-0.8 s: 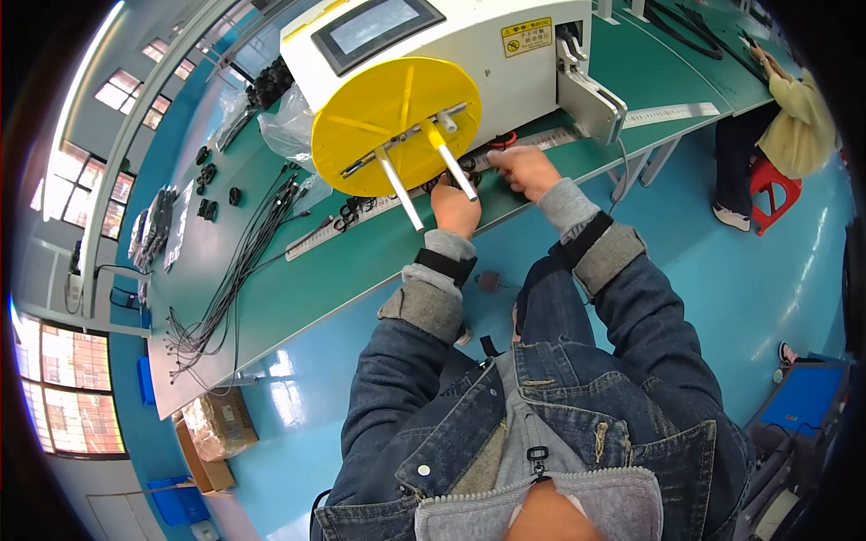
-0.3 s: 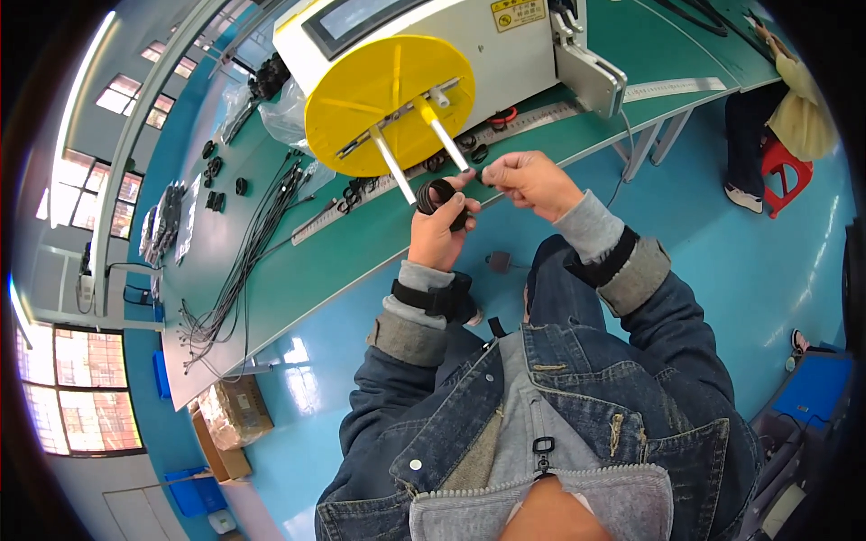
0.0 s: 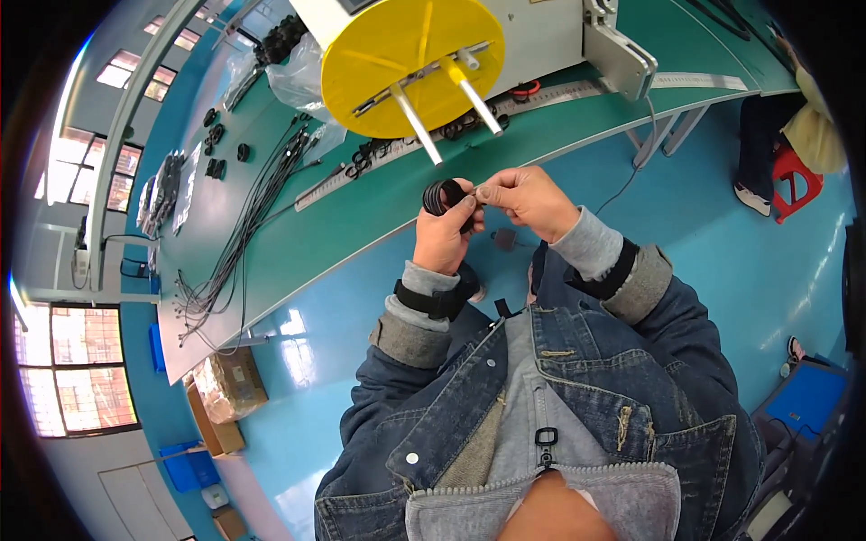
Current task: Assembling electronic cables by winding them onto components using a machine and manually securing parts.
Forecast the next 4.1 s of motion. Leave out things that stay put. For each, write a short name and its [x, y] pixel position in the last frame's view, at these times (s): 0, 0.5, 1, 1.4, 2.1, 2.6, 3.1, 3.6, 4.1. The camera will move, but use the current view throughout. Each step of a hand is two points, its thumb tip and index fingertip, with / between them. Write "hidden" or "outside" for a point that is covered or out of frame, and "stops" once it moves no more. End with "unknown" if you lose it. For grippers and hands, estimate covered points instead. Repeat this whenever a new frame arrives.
coiled black cable: [444, 199] [457, 217] [489, 217] [468, 224] [495, 236] [493, 241] [486, 222] [490, 227] [487, 231]
small black elastic band: [475, 193] [487, 218] hidden hidden hidden hidden hidden hidden hidden
left hand: [471, 198]/[470, 188] [483, 223]/[482, 216] [509, 228]/[478, 185] [502, 231]/[473, 186] [476, 222]/[509, 223] [518, 258]/[518, 241] [450, 211]/[481, 208] [445, 194]/[470, 183] [469, 201]/[492, 233]
right hand: [481, 189]/[481, 199] [507, 222]/[491, 219] [500, 244]/[481, 188] [486, 243]/[482, 208] [492, 205]/[497, 216] [482, 216]/[502, 222] [506, 191]/[502, 201] [504, 199]/[483, 203] [479, 205]/[499, 225]

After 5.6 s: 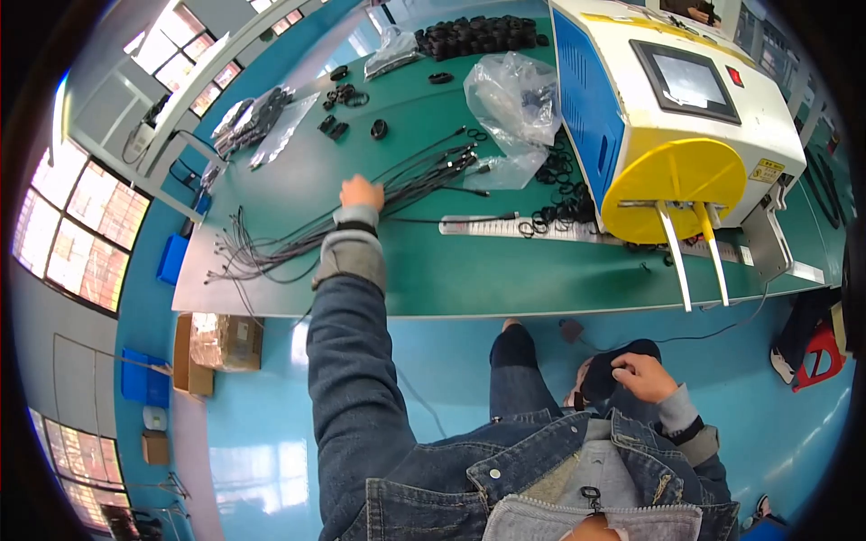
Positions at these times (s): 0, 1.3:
left hand: [380, 186]/[361, 184] [479, 357]/[493, 337]
right hand: [616, 374]/[615, 365] [613, 393]/[604, 366]

